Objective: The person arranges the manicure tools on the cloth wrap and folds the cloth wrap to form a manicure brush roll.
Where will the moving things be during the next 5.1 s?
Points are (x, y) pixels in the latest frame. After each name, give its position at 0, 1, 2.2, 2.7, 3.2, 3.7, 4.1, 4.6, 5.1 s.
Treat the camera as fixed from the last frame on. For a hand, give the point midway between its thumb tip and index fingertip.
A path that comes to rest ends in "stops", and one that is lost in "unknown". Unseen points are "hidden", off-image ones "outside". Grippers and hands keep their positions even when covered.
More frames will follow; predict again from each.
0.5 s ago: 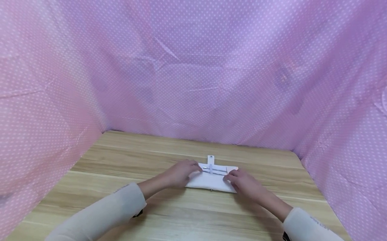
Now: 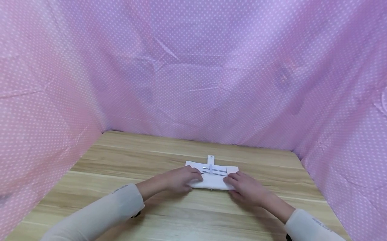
left hand: (195, 186) (192, 164) (202, 165) stops
right hand: (226, 187) (227, 167) (227, 167) (215, 160) (211, 161) (212, 160) (212, 160) (212, 163) (212, 165)

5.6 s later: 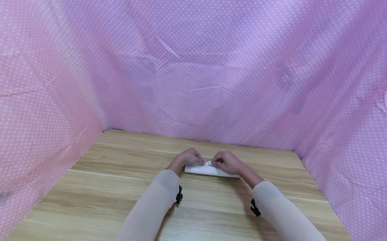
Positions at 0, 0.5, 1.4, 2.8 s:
left hand: (203, 165) (203, 166) (203, 166) (181, 154)
right hand: (212, 165) (211, 165) (211, 167) (232, 154)

